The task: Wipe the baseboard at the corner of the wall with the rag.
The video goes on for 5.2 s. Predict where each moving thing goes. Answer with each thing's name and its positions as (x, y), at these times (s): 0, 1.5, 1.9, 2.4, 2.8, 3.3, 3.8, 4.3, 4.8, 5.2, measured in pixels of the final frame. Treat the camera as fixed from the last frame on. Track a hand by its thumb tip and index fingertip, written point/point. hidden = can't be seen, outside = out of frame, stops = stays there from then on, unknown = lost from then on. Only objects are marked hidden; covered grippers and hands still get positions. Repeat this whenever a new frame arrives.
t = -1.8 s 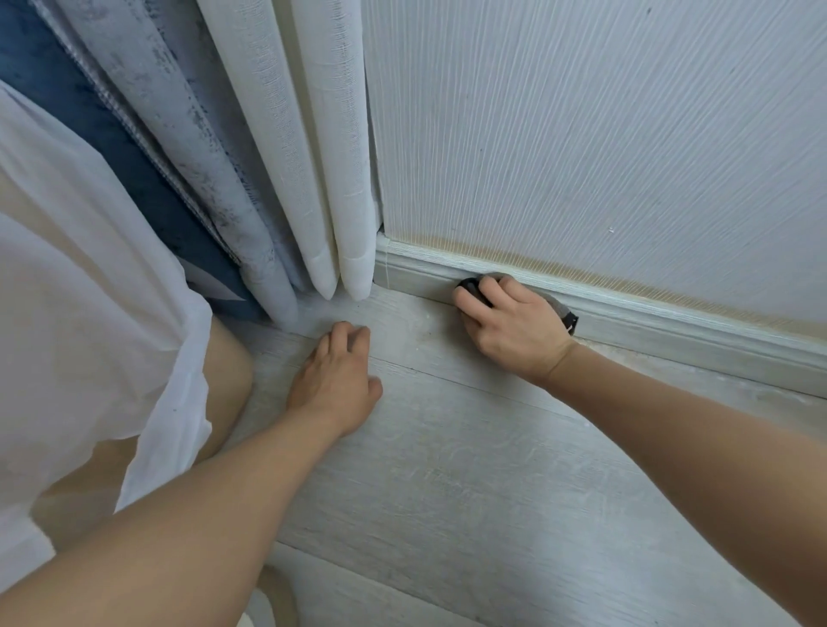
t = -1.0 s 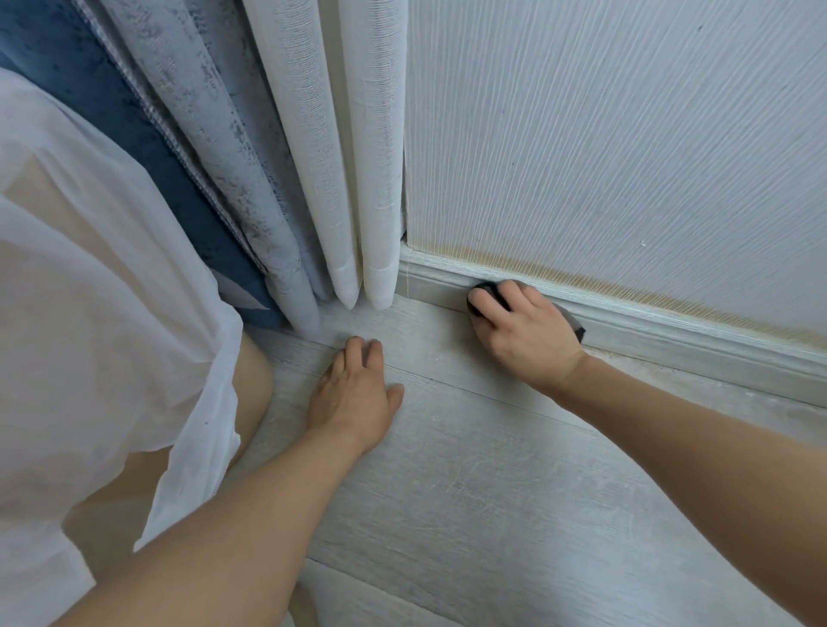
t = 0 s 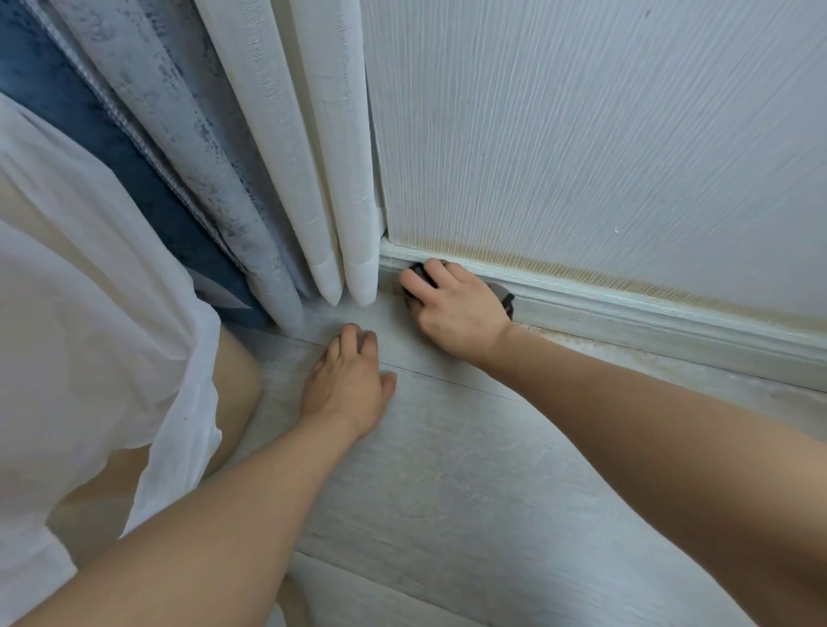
gray rag with black trim: (461, 287) (791, 354) outside outside outside outside outside outside outside outside
left hand: (395, 360)/(372, 319) (599, 374)/(594, 322) outside/(797, 320) outside outside outside outside outside outside outside
right hand: (426, 294)/(434, 302) (764, 402)/(758, 400) outside outside outside outside outside outside outside outside

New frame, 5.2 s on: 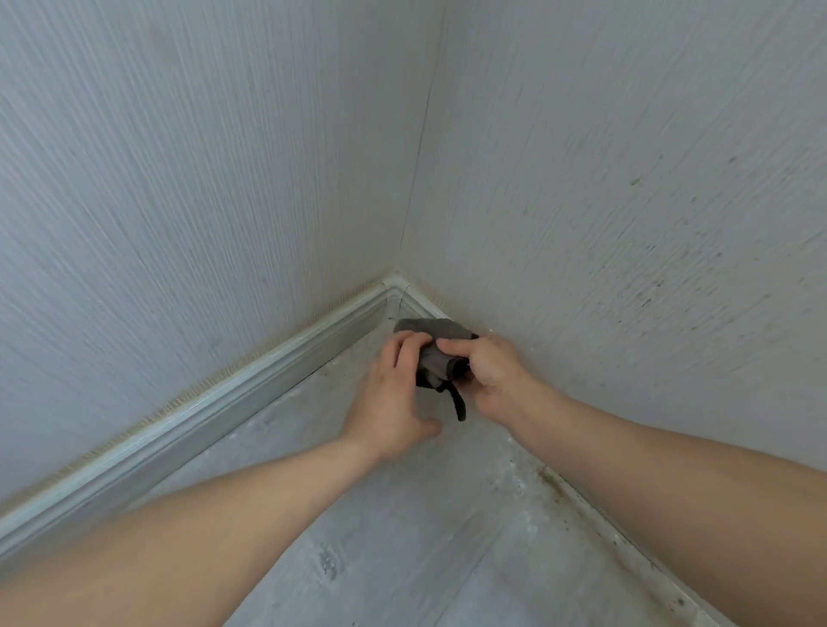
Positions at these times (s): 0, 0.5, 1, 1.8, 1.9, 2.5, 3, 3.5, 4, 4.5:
gray rag with black trim: (437, 352) (427, 326) (439, 305) (445, 322) (440, 319) (453, 332) (484, 350) (459, 334) (484, 354) (500, 364)
left hand: (442, 425)/(431, 340) (424, 344)/(419, 325) (413, 318)/(427, 301) (414, 333)/(431, 319) (408, 324)/(424, 309) (426, 326)/(438, 319) (453, 343)/(464, 341) (432, 339)/(453, 312) (466, 351)/(487, 339) (482, 356)/(505, 342)
right hand: (431, 347)/(430, 341) (493, 380)/(492, 375) (528, 440)/(511, 375) (523, 435)/(512, 374) (525, 434)/(511, 375) (564, 505)/(546, 434) (574, 495)/(549, 429) (559, 496)/(549, 424) (567, 488)/(548, 423) (571, 480)/(547, 426)

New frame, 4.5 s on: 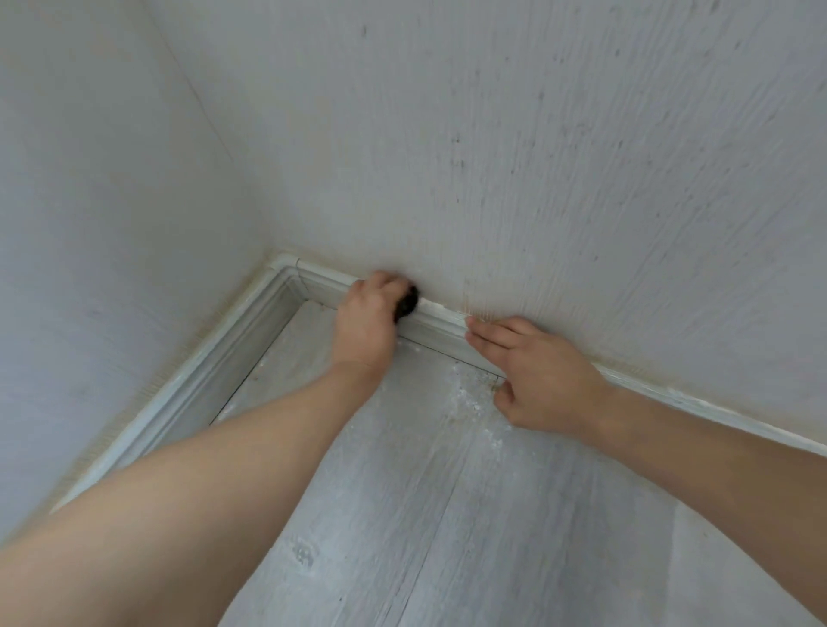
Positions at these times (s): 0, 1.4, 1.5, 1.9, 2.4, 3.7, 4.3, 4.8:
gray rag with black trim: (404, 303) (421, 309) (386, 294) (404, 301) (444, 320) (405, 308) (432, 315) (429, 316)
left hand: (382, 302)/(403, 278) (391, 309)/(413, 291) (360, 298)/(379, 278) (374, 308)/(393, 288) (414, 317)/(436, 303) (381, 309)/(401, 290) (405, 314)/(425, 298) (403, 313)/(420, 303)
right hand: (501, 386)/(474, 343) (497, 384)/(476, 345) (500, 391)/(479, 343) (572, 414)/(536, 352) (578, 426)/(534, 352) (566, 426)/(532, 343) (566, 432)/(536, 347) (560, 432)/(532, 344)

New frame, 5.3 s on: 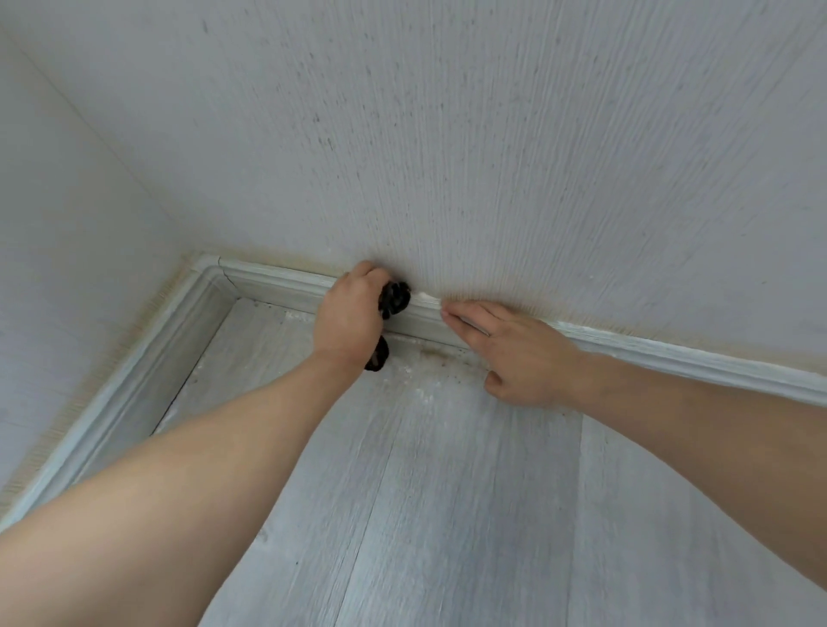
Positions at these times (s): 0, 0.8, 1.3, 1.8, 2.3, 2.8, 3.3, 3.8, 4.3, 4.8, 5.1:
gray rag with black trim: (390, 304) (373, 296) (367, 296) (391, 303) (405, 303) (436, 315) (487, 325) (485, 318) (483, 320) (478, 320) (514, 329)
left hand: (358, 301)/(379, 290) (343, 295)/(358, 285) (336, 295)/(352, 288) (358, 300)/(376, 288) (367, 304)/(387, 291) (402, 306)/(424, 293) (459, 315)/(480, 296) (453, 311)/(467, 301) (441, 328)/(460, 317) (441, 322)/(460, 312) (484, 319)/(500, 307)
right hand: (482, 369)/(443, 302) (526, 382)/(479, 317) (520, 377)/(476, 311) (526, 378)/(479, 314) (600, 397)/(546, 332) (595, 390)/(544, 337) (590, 378)/(541, 338) (628, 392)/(569, 336) (620, 397)/(565, 338) (616, 392)/(560, 333) (690, 415)/(627, 349)

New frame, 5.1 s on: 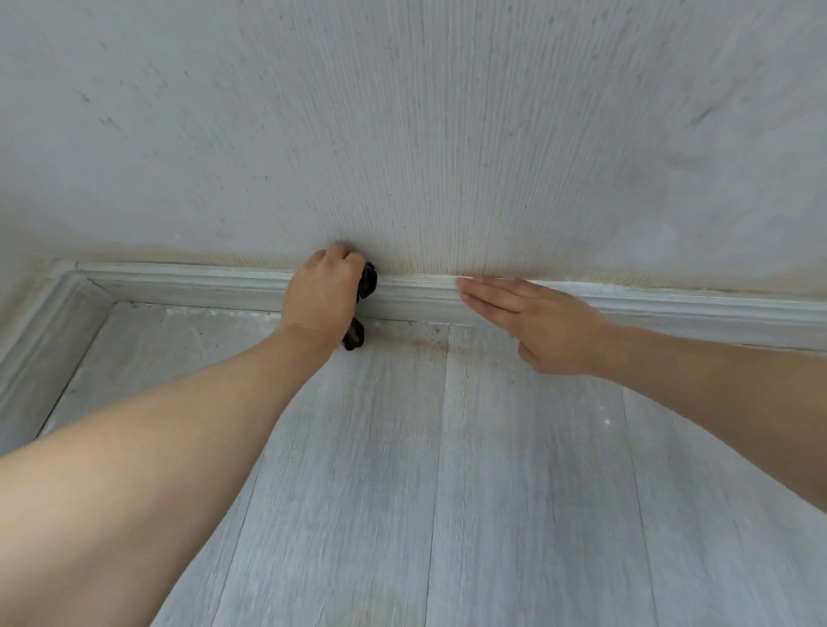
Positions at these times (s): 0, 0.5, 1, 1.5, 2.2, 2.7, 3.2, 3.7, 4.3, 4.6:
gray rag with black trim: (364, 286) (385, 285) (372, 282) (421, 291) (461, 291) (442, 289) (528, 294) (572, 294) (571, 294) (541, 296)
left hand: (332, 280)/(349, 268) (348, 290)/(367, 270) (342, 281)/(353, 269) (391, 287)/(414, 267) (434, 288)/(451, 274) (417, 284)/(431, 266) (479, 316)/(500, 300) (520, 317)/(542, 305) (520, 307)/(537, 297) (516, 289)/(524, 272)
right hand: (528, 338)/(467, 289) (552, 340)/(501, 289) (562, 333)/(510, 288) (599, 338)/(543, 291) (615, 338)/(561, 294) (620, 340)/(568, 296) (635, 337)/(584, 294) (663, 342)/(610, 299) (674, 348)/(626, 300) (697, 351)/(647, 301)

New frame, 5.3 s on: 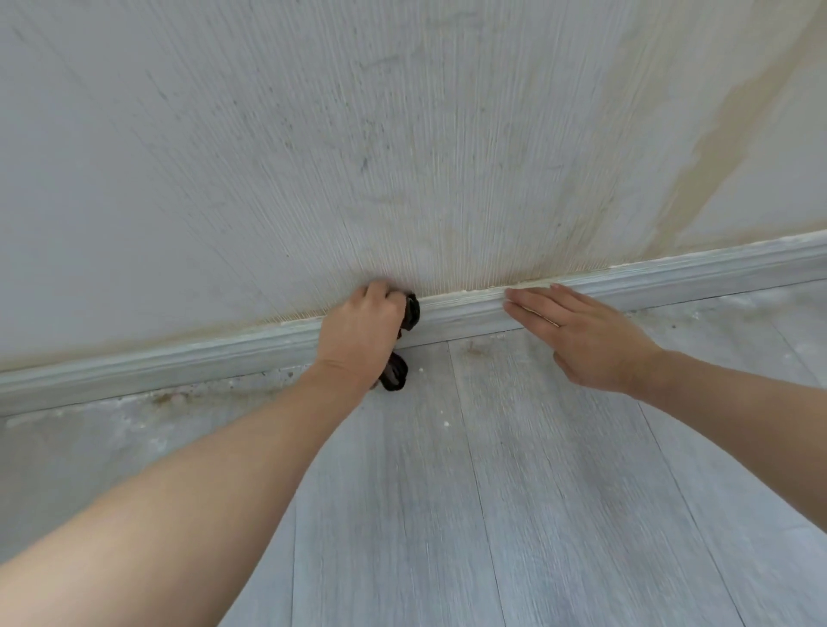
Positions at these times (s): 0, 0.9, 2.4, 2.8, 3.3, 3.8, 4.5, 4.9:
gray rag with black trim: (407, 317) (399, 318) (500, 300) (445, 309) (483, 307) (569, 291) (582, 294) (621, 338)
left hand: (362, 357)/(376, 331) (356, 345)/(374, 326) (458, 337)/(477, 320) (404, 334)/(418, 317) (446, 324)/(460, 299) (515, 316)/(540, 302) (521, 327)/(548, 310) (580, 320)/(617, 312)
right hand: (572, 350)/(519, 301) (568, 381)/(537, 336) (571, 390)/(535, 339) (590, 378)/(557, 332) (620, 376)/(608, 326) (624, 376)/(609, 325) (687, 385)/(663, 327) (675, 387)/(664, 326)

